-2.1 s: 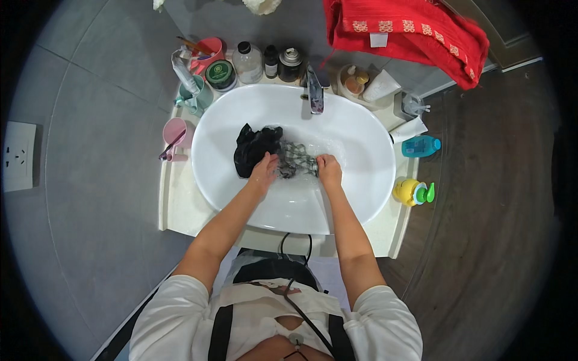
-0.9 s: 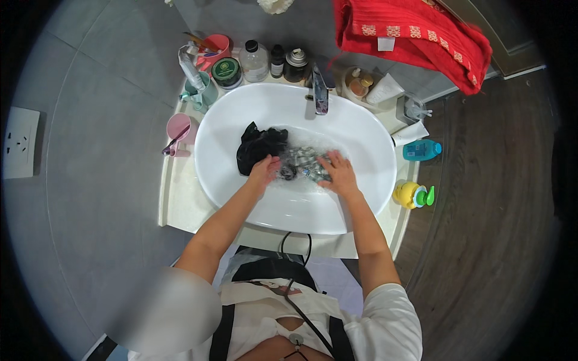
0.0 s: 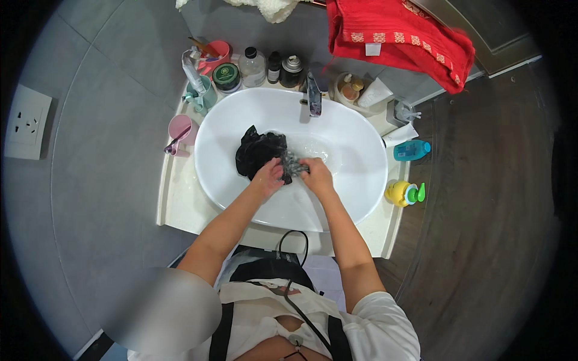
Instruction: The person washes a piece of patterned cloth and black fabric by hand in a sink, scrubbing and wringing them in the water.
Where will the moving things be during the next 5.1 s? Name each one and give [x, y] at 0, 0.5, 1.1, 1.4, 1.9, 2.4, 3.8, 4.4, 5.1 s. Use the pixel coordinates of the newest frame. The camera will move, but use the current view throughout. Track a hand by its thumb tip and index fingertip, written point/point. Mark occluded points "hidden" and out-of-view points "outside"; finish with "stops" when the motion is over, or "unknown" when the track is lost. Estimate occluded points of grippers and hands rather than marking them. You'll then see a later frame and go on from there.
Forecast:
gray and white checked cloth: [292, 165] [284, 170] [294, 180] [309, 157] [314, 160] [305, 165] [280, 173] [290, 179] [307, 158]
left hand: [274, 159]/[279, 160] [282, 148]/[287, 157] [284, 162]/[290, 165] [268, 156]/[274, 157] [268, 164]/[275, 166] [269, 166]/[275, 167] [277, 151]/[285, 155] [290, 162]/[297, 167] [265, 156]/[271, 155]
right hand: [304, 173]/[302, 161] [290, 161]/[293, 163] [311, 163]/[310, 167] [323, 163]/[330, 161] [330, 155]/[326, 155] [313, 159]/[312, 156] [278, 188]/[275, 177] [289, 163]/[291, 168] [311, 172]/[313, 162]

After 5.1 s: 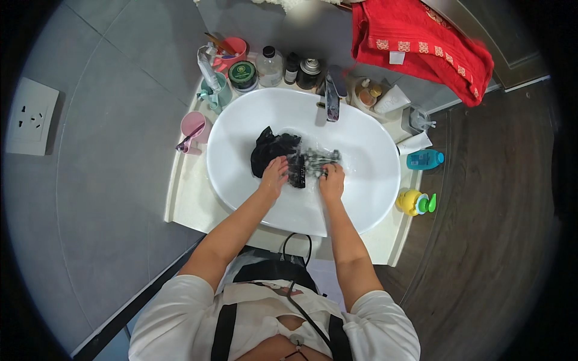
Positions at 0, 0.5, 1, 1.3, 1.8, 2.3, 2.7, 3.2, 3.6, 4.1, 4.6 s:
gray and white checked cloth: [320, 162] [308, 171] [302, 166] [310, 174] [290, 172] [303, 166] [300, 165] [308, 162] [305, 166] [296, 167] [298, 167]
left hand: [277, 157]/[284, 157] [290, 154]/[292, 157] [293, 136]/[305, 145] [304, 149]/[310, 156] [292, 154]/[297, 158] [292, 141]/[293, 146] [286, 154]/[293, 159] [283, 155]/[289, 159] [288, 156]/[291, 159] [288, 145]/[297, 150] [298, 145]/[305, 152]
right hand: [323, 176]/[325, 166] [316, 181]/[315, 170] [304, 174]/[308, 161] [325, 157]/[329, 158] [297, 170]/[301, 164] [320, 175]/[320, 168] [312, 177]/[314, 170] [317, 170]/[323, 160] [307, 167]/[312, 158] [297, 175]/[302, 164] [307, 161]/[307, 162]

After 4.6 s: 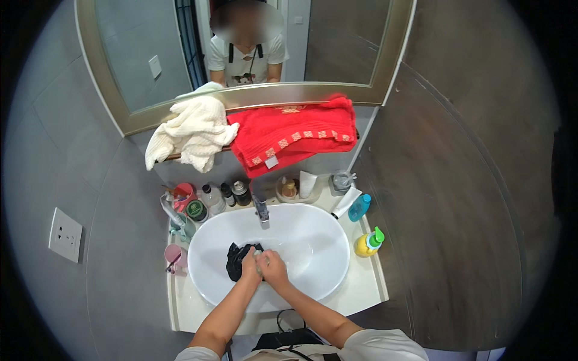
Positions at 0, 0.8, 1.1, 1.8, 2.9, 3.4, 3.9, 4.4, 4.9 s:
gray and white checked cloth: [258, 263] [271, 260] [267, 264] [266, 263] [256, 268] [278, 267] [274, 264] [261, 264] [257, 258]
left hand: [253, 248]/[261, 250] [256, 260]/[260, 262] [257, 261]/[260, 263] [252, 253]/[260, 253] [253, 246]/[258, 251] [256, 256]/[259, 255] [248, 261]/[255, 261] [251, 253]/[262, 253] [239, 239]/[249, 242]
right hand: [260, 255]/[262, 257] [284, 252]/[287, 248] [277, 274]/[276, 265] [270, 251]/[268, 251] [258, 262]/[259, 259] [294, 252]/[293, 257] [285, 264]/[288, 256] [264, 267]/[265, 256] [250, 264]/[252, 255]

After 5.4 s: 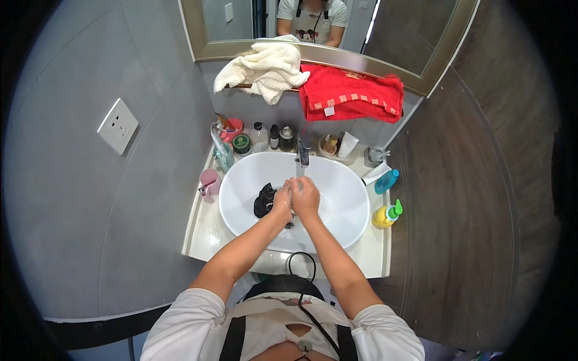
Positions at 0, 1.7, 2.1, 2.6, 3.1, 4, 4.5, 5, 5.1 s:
gray and white checked cloth: [294, 191] [299, 196] [307, 186] [312, 189] [315, 199] [305, 205] [304, 205] [308, 209] [308, 212]
left hand: [286, 179]/[296, 187] [289, 175]/[298, 183] [297, 163]/[301, 176] [301, 186]/[301, 185] [309, 194]/[307, 189] [288, 185]/[290, 183] [300, 219]/[296, 207] [283, 201]/[284, 202] [284, 199]/[286, 200]
right hand: [293, 181]/[297, 182] [301, 181]/[302, 185] [317, 164]/[316, 172] [328, 171]/[321, 165] [327, 175]/[326, 165] [330, 192]/[329, 188] [313, 211]/[316, 201] [334, 204]/[330, 208] [334, 203]/[331, 206]

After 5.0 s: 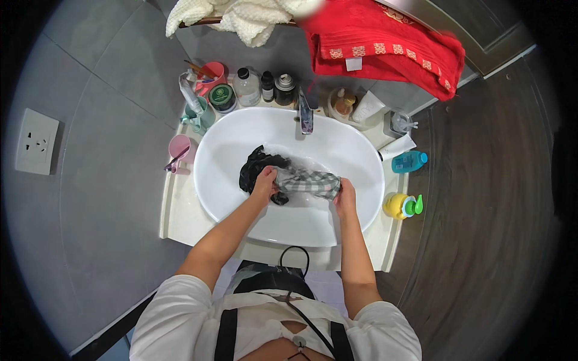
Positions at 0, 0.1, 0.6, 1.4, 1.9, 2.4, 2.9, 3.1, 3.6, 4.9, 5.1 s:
gray and white checked cloth: [308, 182] [307, 188] [294, 183] [302, 185] [299, 170] [318, 168] [309, 174] [300, 172] [306, 180] [298, 184] [293, 189]
left hand: [277, 170]/[278, 170] [278, 169]/[281, 170] [274, 179]/[277, 180] [284, 174]/[285, 174] [286, 155]/[302, 161] [291, 152]/[311, 161] [301, 151]/[306, 157] [297, 153]/[306, 158] [280, 170]/[285, 172] [287, 160]/[297, 165] [285, 154]/[293, 165]
right hand: [340, 179]/[334, 183] [341, 181]/[336, 184] [306, 197]/[305, 179] [304, 192]/[311, 187] [301, 190]/[312, 166] [325, 170]/[328, 148] [313, 162]/[317, 164] [306, 169]/[308, 168] [322, 176]/[321, 176] [303, 188]/[302, 176] [284, 197]/[291, 189]

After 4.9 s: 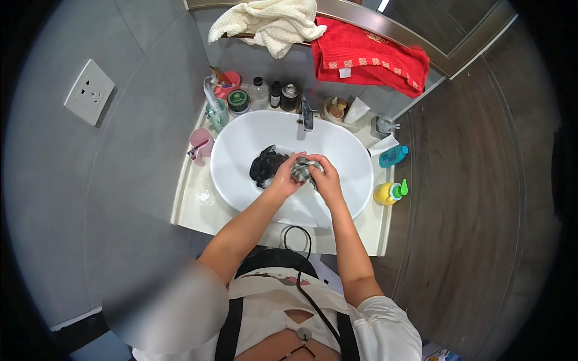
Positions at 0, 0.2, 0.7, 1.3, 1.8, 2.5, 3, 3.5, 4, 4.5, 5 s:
gray and white checked cloth: [303, 170] [300, 172] [305, 174] [318, 175] [312, 179] [299, 165] [281, 175] [286, 174] [296, 176] [313, 156] [307, 176]
left hand: [293, 152]/[301, 157] [293, 146]/[299, 156] [297, 153]/[299, 165] [300, 174]/[297, 158] [301, 159]/[305, 153] [272, 148]/[279, 143] [280, 162]/[286, 157] [284, 163]/[290, 158] [253, 166]/[256, 163] [284, 158]/[287, 150] [283, 178]/[289, 166]
right hand: [308, 170]/[307, 161] [293, 175]/[299, 170] [314, 159]/[312, 164] [325, 160]/[319, 156] [326, 178]/[325, 161] [329, 169]/[324, 163] [330, 168]/[331, 169] [285, 180]/[291, 174] [339, 175]/[338, 168] [345, 167]/[339, 156] [312, 185]/[322, 175]

